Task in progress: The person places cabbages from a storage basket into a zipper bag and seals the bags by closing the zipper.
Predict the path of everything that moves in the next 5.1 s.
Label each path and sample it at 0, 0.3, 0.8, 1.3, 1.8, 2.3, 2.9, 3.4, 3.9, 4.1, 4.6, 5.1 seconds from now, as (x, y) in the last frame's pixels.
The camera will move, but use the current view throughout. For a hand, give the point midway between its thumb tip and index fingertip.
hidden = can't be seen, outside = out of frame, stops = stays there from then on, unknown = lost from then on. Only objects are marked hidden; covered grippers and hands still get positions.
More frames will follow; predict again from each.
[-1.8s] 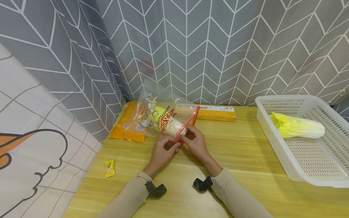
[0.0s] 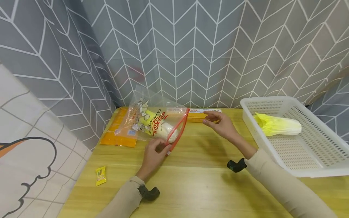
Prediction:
yellow-white napa cabbage: (277, 125) (277, 125) (277, 125) (277, 125) (277, 125) (276, 124) (277, 126) (277, 126) (277, 125) (278, 123) (281, 120) (285, 109)
right hand: (203, 117) (218, 110) (243, 106) (272, 109) (280, 123) (281, 123) (282, 126) (282, 126) (285, 123) (287, 120) (291, 115) (299, 105)

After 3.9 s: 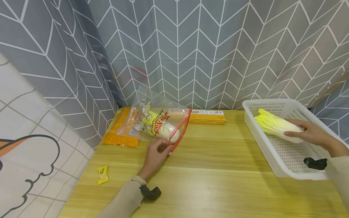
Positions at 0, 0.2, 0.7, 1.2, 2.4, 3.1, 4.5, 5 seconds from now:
yellow-white napa cabbage: (279, 127) (280, 124) (283, 121) (287, 110) (237, 98) (212, 105) (202, 133) (199, 125)
right hand: (287, 125) (289, 122) (294, 117) (301, 107) (250, 96) (225, 103) (213, 129) (208, 124)

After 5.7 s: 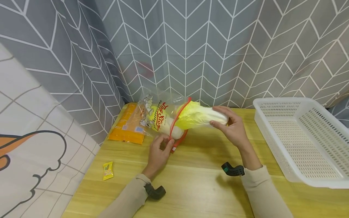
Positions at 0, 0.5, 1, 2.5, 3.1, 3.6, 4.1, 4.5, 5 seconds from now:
yellow-white napa cabbage: (200, 116) (192, 115) (190, 122) (184, 123) (184, 120) (184, 120) (185, 119) (181, 121) (181, 117)
right hand: (211, 116) (203, 119) (197, 125) (195, 124) (194, 123) (193, 125) (195, 119) (191, 123) (192, 122)

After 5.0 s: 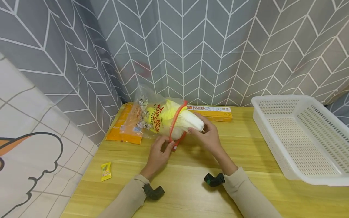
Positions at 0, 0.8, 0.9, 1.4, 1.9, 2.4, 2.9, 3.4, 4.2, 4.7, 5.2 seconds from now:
clear Toy Story zipper bag with red seal: (154, 114) (157, 113) (157, 113) (160, 116) (158, 117) (155, 120) (157, 118) stops
yellow-white napa cabbage: (179, 117) (176, 119) (176, 119) (179, 115) (175, 120) (172, 121) (174, 118) (176, 113) (173, 114) (169, 111) (168, 110)
left hand: (172, 144) (173, 140) (173, 139) (176, 146) (177, 148) stops
right hand: (190, 121) (188, 124) (187, 125) (188, 121) (188, 123) (186, 124) (187, 125) (190, 121) (188, 121) (184, 117) (184, 114)

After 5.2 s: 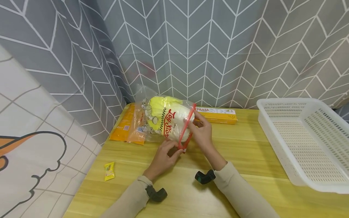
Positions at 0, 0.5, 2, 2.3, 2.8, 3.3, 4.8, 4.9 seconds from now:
clear Toy Story zipper bag with red seal: (162, 118) (162, 118) (177, 117) (177, 117) (176, 118) (176, 118) (178, 121) (178, 121)
yellow-white napa cabbage: (168, 128) (168, 128) (176, 128) (177, 128) (175, 128) (176, 128) (183, 130) (183, 130)
yellow-white napa cabbage: (172, 111) (171, 111) (188, 113) (188, 113) (187, 113) (185, 111) stops
left hand: (181, 151) (181, 153) (180, 155) (180, 155) (184, 155) (190, 151) (203, 146) (201, 146)
right hand: (187, 115) (184, 114) (201, 127) (201, 127) (201, 124) (201, 119) (216, 129) (215, 131)

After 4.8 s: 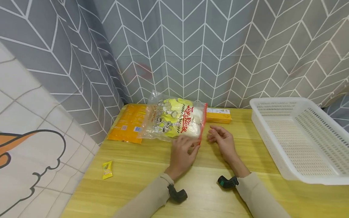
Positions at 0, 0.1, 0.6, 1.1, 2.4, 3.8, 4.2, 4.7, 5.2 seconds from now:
clear Toy Story zipper bag with red seal: (174, 120) (175, 120) (174, 120) (174, 120) (187, 122) (193, 130) (195, 131) (200, 134) (204, 136)
yellow-white napa cabbage: (179, 129) (179, 129) (179, 129) (179, 129) (193, 131) (205, 133) (207, 133) (213, 133) (216, 135)
yellow-white napa cabbage: (181, 110) (181, 110) (181, 110) (181, 110) (192, 111) (194, 114) (195, 115) (197, 117) (198, 120)
left hand: (199, 144) (197, 144) (177, 141) (168, 138) (175, 134) (183, 127) (185, 131) (190, 138) (194, 141)
right hand: (211, 128) (210, 130) (208, 132) (199, 143) (219, 131) (230, 131) (229, 130) (234, 126) (236, 124)

